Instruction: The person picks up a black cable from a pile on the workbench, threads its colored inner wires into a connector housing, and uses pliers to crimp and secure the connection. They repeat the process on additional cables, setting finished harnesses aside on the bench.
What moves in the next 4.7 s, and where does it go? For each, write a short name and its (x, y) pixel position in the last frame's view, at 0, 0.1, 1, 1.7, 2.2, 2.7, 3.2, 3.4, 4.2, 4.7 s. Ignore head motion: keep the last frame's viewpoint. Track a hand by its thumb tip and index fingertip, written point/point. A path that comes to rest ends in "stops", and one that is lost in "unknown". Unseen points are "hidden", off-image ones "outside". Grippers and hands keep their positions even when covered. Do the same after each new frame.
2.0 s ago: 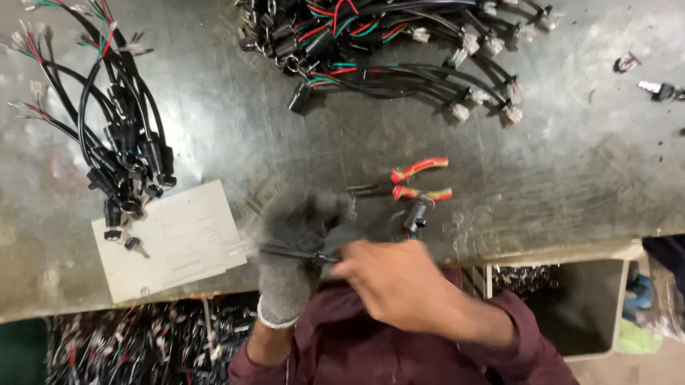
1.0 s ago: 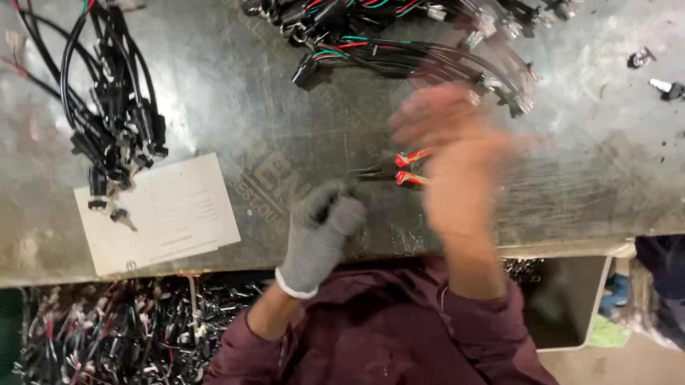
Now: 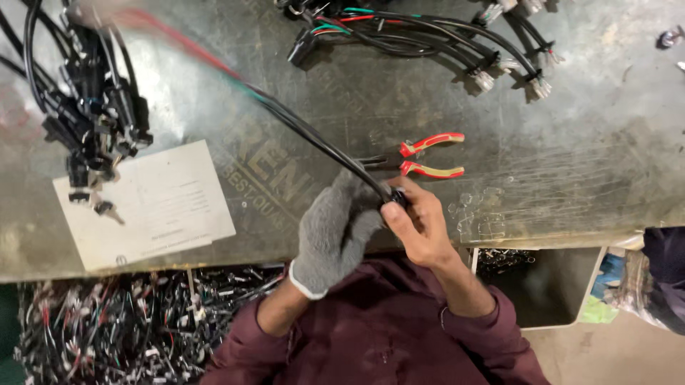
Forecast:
red and yellow pliers: (409, 159) (409, 159) (409, 159) (455, 176) (399, 215) (395, 216) (400, 227) stops
black cable with switch housing: (294, 123) (314, 133) (316, 117) (435, 120) (443, 134) (462, 155) (457, 152) (477, 160) (476, 164) (495, 188)
left hand: (377, 216)/(362, 184) (378, 216)/(361, 182) (368, 211)/(379, 194) (373, 227)/(373, 204) (367, 250)/(358, 183) (376, 244)/(359, 197) (364, 232)/(364, 194) (381, 261)/(371, 195) (383, 251)/(375, 188) (370, 259)/(373, 206)
right hand: (389, 210)/(383, 196) (386, 209)/(383, 204) (380, 209)/(382, 194) (427, 195)/(418, 178) (380, 207)/(395, 194) (374, 217)/(394, 206) (387, 238)/(401, 214) (369, 222)/(392, 209) (381, 222)/(399, 209) (365, 217)/(389, 198)

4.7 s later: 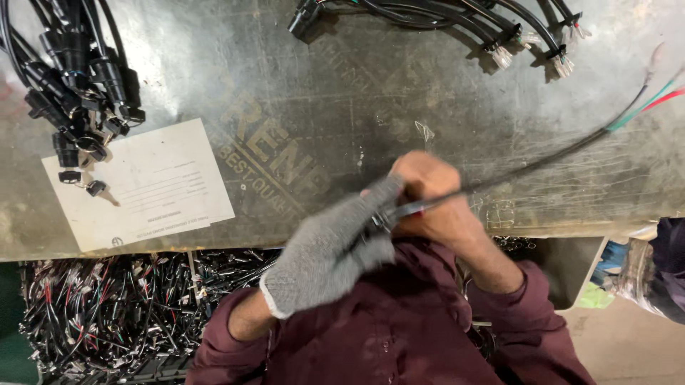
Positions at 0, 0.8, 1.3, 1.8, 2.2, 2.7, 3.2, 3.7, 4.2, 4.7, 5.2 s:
red and yellow pliers: (409, 211) (423, 148) (423, 148) (423, 148) (423, 148) (423, 148) (423, 148) (423, 148) (423, 148) (423, 148) (429, 147)
black cable with switch housing: hidden (381, 60) (398, 166) (328, 150) (485, 281) (333, 177) (290, 187) (302, 137) (312, 132) (338, 118) (334, 124)
left hand: (377, 246)/(381, 190) (328, 145)/(292, 94) (359, 184)/(373, 166) (336, 208)/(336, 176) (441, 303)/(448, 275) (359, 197)/(363, 179) (369, 204)/(350, 170) (378, 201)/(368, 168) (376, 214)/(380, 181) (378, 199)/(389, 183) (335, 177)/(339, 157)
right hand: (370, 201)/(396, 182) (422, 51)/(405, 57) (366, 218)/(370, 200) (354, 216)/(360, 174) outside/(603, 292) (368, 206)/(371, 178) (382, 202)/(384, 168) (393, 202)/(386, 174) (380, 199)/(362, 183) (385, 201)/(386, 168) (418, 164)/(440, 130)

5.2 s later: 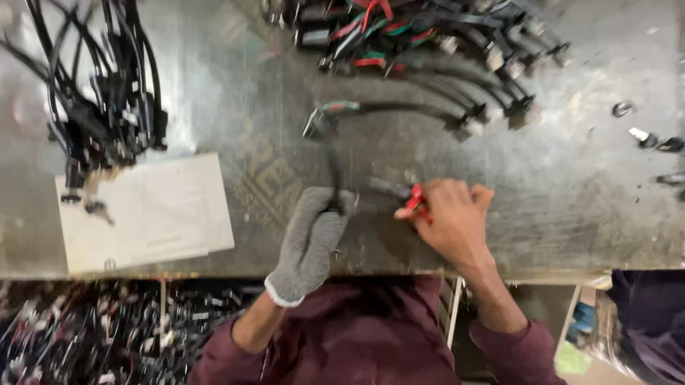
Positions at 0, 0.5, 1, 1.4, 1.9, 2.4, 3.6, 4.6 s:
red and yellow pliers: (413, 199) (392, 235) (385, 239) (391, 244) (394, 255) (386, 242) (407, 189) (407, 189)
black cable with switch housing: (335, 171) (415, 196) (399, 167) (429, 173) (439, 220) (418, 182) hidden hidden
black cable with switch housing: (391, 107) (391, 107) (391, 107) (391, 107) (391, 107) (391, 107) hidden (404, 185)
left hand: (332, 217)/(337, 199) (353, 248)/(357, 219) (368, 261)/(353, 210) (354, 249)/(355, 210) (374, 285)/(384, 224) (355, 257)/(351, 205) (324, 206)/(315, 168) (363, 251)/(364, 235)
right hand: (403, 213)/(422, 185) (368, 229)/(384, 219) (372, 244)/(378, 220) (385, 254)/(395, 230) (361, 244)/(383, 236) (376, 239)/(384, 225) (526, 92)/(536, 71) (414, 204)/(396, 202)

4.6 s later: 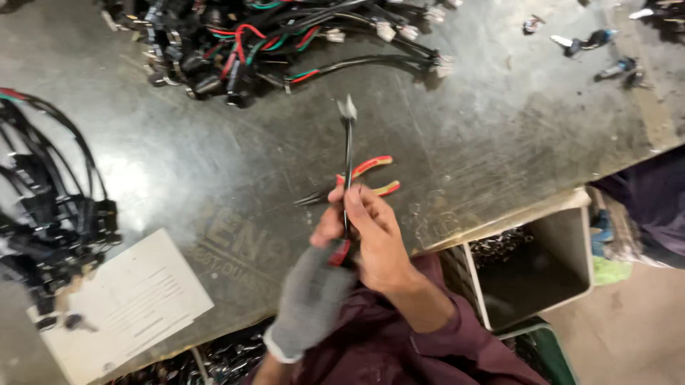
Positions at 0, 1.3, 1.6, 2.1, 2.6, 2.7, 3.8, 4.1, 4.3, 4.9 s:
black cable with switch housing: (348, 182) (399, 273) (273, 177) (258, 267) (255, 273) (252, 269) (241, 230) (257, 220) (252, 247) (241, 202)
left hand: (329, 262)/(327, 245) (365, 292)/(359, 267) (296, 234)/(306, 211) (307, 267)/(292, 247) (339, 249)/(318, 229) (338, 244)/(310, 219) (321, 243)/(311, 223) (346, 251)/(327, 220) (344, 262)/(341, 231) (327, 250)/(331, 224)
right hand: (355, 200)/(338, 205) (567, 187)/(491, 235) (332, 233)/(329, 188) (349, 245)/(341, 214) (366, 246)/(340, 220) (356, 241)/(342, 220) (337, 245)/(336, 222) (347, 242)/(342, 240) (347, 251)/(333, 241) (346, 239)/(345, 224)

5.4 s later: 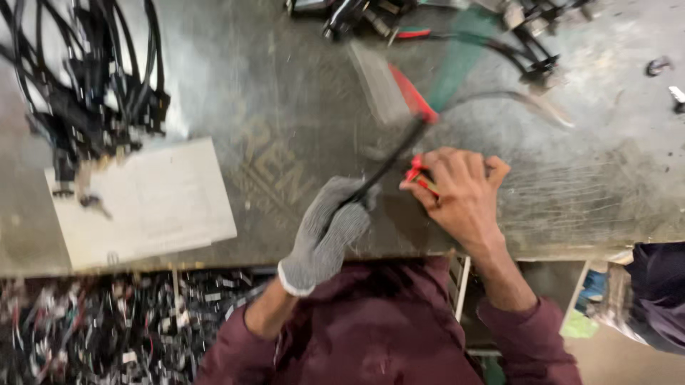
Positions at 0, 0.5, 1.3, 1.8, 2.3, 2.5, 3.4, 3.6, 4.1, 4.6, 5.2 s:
red and yellow pliers: (417, 174) (402, 214) (403, 223) (403, 231) (398, 230) (395, 221) (437, 163) stops
black cable with switch housing: (401, 150) (462, 156) (458, 154) (487, 161) (492, 175) (494, 153) hidden hidden hidden hidden hidden
black cable with switch housing: (460, 37) (460, 37) (460, 37) (460, 37) (460, 37) (446, 58) (392, 134) (384, 165) (284, 254) (358, 261) (379, 143)
left hand: (356, 212)/(366, 191) (373, 252)/(359, 206) (382, 249)/(365, 194) (373, 236)/(372, 193) (383, 277)/(404, 215) (378, 251)/(372, 200) (359, 200)/(340, 164) (365, 233)/(367, 216) (269, 239)/(301, 236) (399, 286)/(384, 274) (369, 211)/(370, 197)
right hand: (409, 185)/(429, 155) (390, 209)/(396, 195) (387, 224)/(399, 208) (390, 238)/(408, 220) (368, 233)/(395, 220) (374, 228)/(387, 202) (398, 183)/(393, 174) (410, 178)/(411, 166) (357, 283)/(358, 267) (463, 299)/(432, 266) (511, 162)/(465, 131)

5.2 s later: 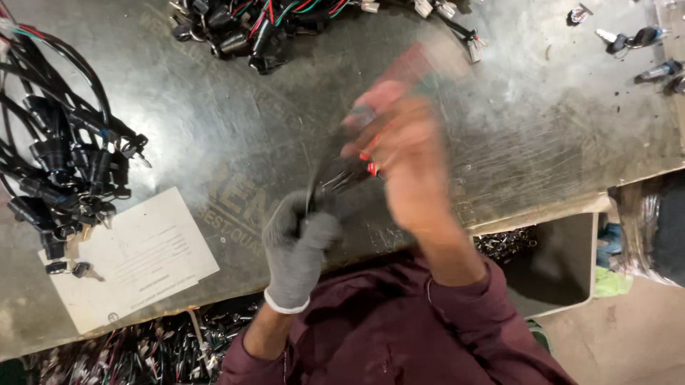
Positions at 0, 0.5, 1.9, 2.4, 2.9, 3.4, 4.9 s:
red and yellow pliers: (366, 167) (366, 167) (366, 167) (366, 167) (408, 189) (357, 216) (368, 224)
black cable with switch housing: (332, 150) (277, 233) (249, 270) (237, 139) (348, 132) (366, 149) (359, 155)
left hand: (325, 216)/(326, 203) (330, 228)/(314, 207) (346, 257)/(349, 238) (306, 214)/(312, 189) (327, 241)/(339, 210) (329, 254)/(324, 218) (350, 255)/(340, 207)
right hand: (413, 140)/(376, 121) (363, 219)/(354, 197) (358, 255)/(349, 262) (334, 243)/(344, 180) (385, 213)/(386, 201) (334, 218)/(356, 199) (359, 227)/(363, 211)

